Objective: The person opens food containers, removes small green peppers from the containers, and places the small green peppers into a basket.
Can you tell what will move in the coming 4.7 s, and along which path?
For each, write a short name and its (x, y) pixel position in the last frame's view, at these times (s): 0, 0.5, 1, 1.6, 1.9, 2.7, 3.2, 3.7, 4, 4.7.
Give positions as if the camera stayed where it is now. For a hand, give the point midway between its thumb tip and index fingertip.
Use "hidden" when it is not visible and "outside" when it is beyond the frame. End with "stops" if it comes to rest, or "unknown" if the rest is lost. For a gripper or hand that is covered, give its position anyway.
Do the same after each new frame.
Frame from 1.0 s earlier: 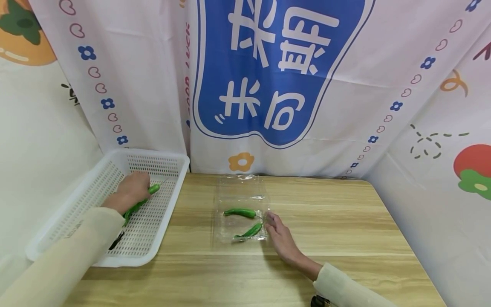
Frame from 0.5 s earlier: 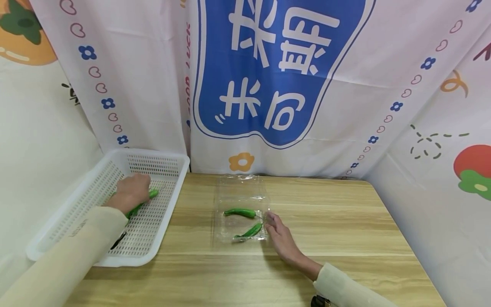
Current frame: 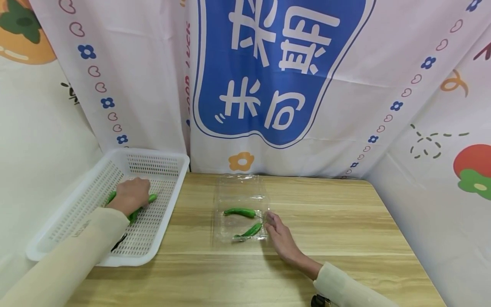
left hand: (139, 201) (138, 200) (141, 194) (145, 178) (154, 170) (195, 168) (217, 178) (233, 190) (238, 200) (238, 213)

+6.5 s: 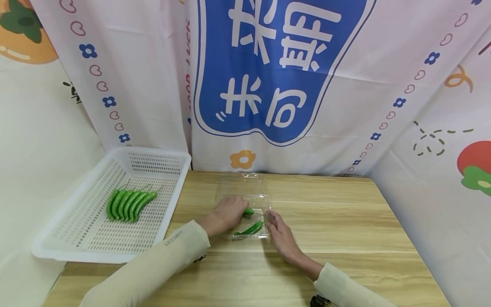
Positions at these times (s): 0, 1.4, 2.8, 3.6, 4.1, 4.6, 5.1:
small green pepper: (240, 211) (240, 200) (210, 183) (179, 172) (168, 171) (158, 177) (154, 185)
left hand: (235, 212) (231, 204) (204, 186) (176, 175) (164, 176) (153, 181) (149, 189)

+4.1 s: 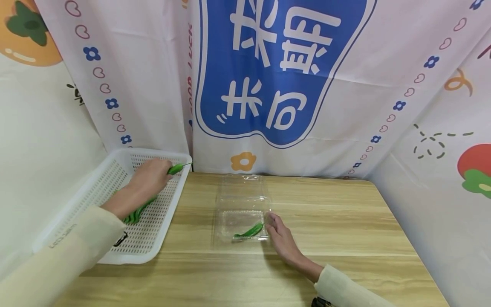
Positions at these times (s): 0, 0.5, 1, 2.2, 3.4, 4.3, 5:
small green pepper: (169, 172) (159, 178) (155, 186) (152, 201) (150, 205) stops
left hand: (165, 177) (154, 182) (150, 190) (149, 200) (148, 200) (164, 167) (214, 168)

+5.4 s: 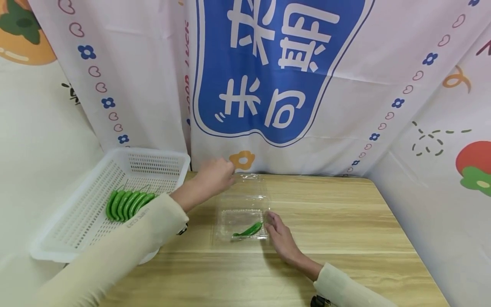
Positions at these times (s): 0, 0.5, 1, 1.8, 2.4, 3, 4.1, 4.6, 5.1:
small green pepper: (251, 230) (251, 230) (251, 230) (250, 230) (249, 229) (246, 229) (247, 218) (245, 213) (233, 202)
left hand: (224, 182) (240, 201) (244, 217) (241, 228) (241, 229) (241, 228) (240, 218) (237, 213) (224, 205)

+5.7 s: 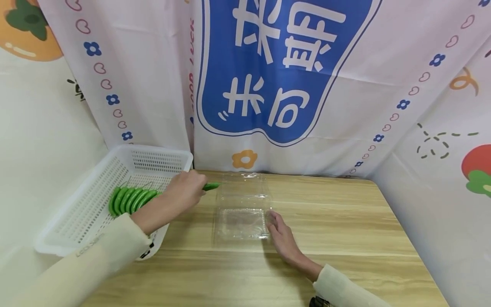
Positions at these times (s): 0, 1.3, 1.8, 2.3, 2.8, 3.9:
small green pepper: (204, 188) (159, 179) (158, 184) (160, 190) (159, 198) hidden
left hand: (197, 192) (154, 184) (153, 188) (155, 192) (155, 195) unknown

